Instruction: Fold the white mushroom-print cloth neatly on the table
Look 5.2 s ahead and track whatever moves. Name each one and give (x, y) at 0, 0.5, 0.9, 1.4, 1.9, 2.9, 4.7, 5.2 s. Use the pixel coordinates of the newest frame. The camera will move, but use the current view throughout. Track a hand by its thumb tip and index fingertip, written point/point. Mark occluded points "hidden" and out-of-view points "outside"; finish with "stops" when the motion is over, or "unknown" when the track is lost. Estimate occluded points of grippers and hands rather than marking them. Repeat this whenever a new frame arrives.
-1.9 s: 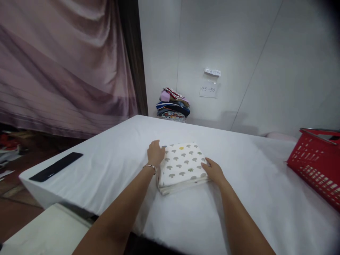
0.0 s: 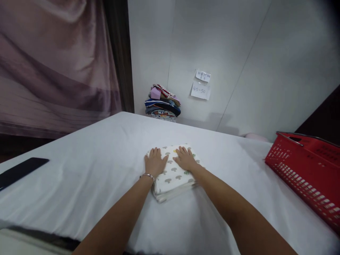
white mushroom-print cloth: (175, 171) (175, 171) (175, 171) (175, 171) (180, 170) (201, 170) (182, 170) (187, 168)
left hand: (167, 156)/(160, 149) (167, 156)/(161, 149) (167, 155)/(161, 149) (170, 168)/(167, 161) (163, 168)/(152, 159) unknown
right hand: (174, 158)/(176, 150) (181, 158)/(182, 150) (163, 188)/(164, 172) (174, 195)/(170, 180) (193, 161)/(197, 154) (220, 182)/(211, 174) unknown

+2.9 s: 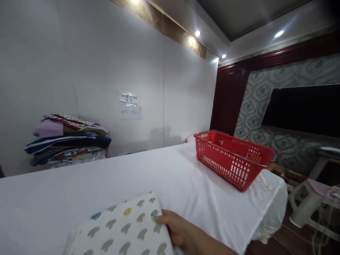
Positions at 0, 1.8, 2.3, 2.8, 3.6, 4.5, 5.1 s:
white mushroom-print cloth: (123, 234) outside (101, 246) (111, 235) (96, 254) (93, 251) (94, 249)

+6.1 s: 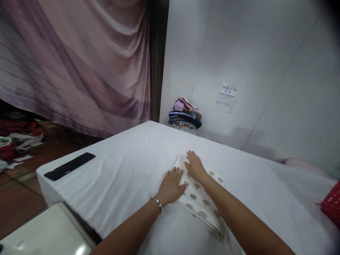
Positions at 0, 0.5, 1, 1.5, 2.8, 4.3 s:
white mushroom-print cloth: (199, 193) (197, 191) (195, 189) stops
left hand: (186, 185)/(184, 173) (185, 184)/(183, 172) (184, 184)/(183, 174) (185, 184)/(183, 174) (175, 173)/(174, 173) (172, 173)/(170, 174)
right hand: (186, 161)/(187, 152) (185, 158)/(185, 154) (183, 159)/(179, 159) stops

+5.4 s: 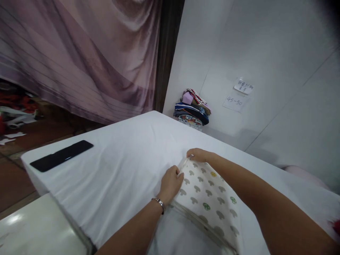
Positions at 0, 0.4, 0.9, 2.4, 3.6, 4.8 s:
left hand: (181, 174)/(179, 175) (182, 173)/(180, 176) (182, 174)/(183, 178) (178, 174)/(182, 169) (178, 173)/(180, 172) (183, 174)/(180, 174)
right hand: (192, 158)/(187, 159) (192, 158)/(185, 157) (193, 163)/(187, 163) (188, 158)/(190, 160) (183, 168)/(186, 159) (232, 201)/(241, 187)

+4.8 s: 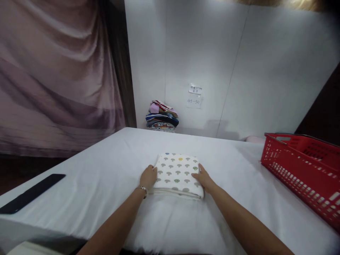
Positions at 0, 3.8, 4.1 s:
white mushroom-print cloth: (177, 176) (204, 176) (206, 186)
right hand: (194, 172)/(200, 161) (223, 182)/(226, 176) (227, 178)/(233, 172)

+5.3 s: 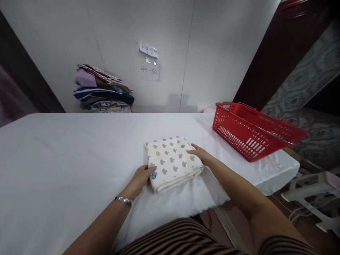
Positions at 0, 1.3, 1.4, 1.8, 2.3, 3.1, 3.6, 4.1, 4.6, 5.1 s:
white mushroom-print cloth: (173, 162) (160, 162) (158, 161) (151, 154) (149, 160) (142, 159) (143, 159) (142, 158) (141, 160) (139, 161)
left hand: (158, 167)/(156, 168) (166, 165)/(161, 166) (165, 164)/(160, 165) (134, 152)/(133, 153) (129, 156)/(126, 149) (141, 177)/(142, 171) (135, 179)/(139, 173) (132, 179)/(139, 174) (133, 179)/(138, 175) (130, 179)/(135, 177)
right hand: (188, 151)/(192, 144) (164, 170)/(165, 149) (163, 169)/(163, 147) (169, 151)/(172, 143) (166, 155)/(172, 144) (164, 158)/(170, 150) (158, 174)/(155, 173) (154, 177)/(152, 178) (156, 175)/(154, 177) (154, 176)/(151, 176)

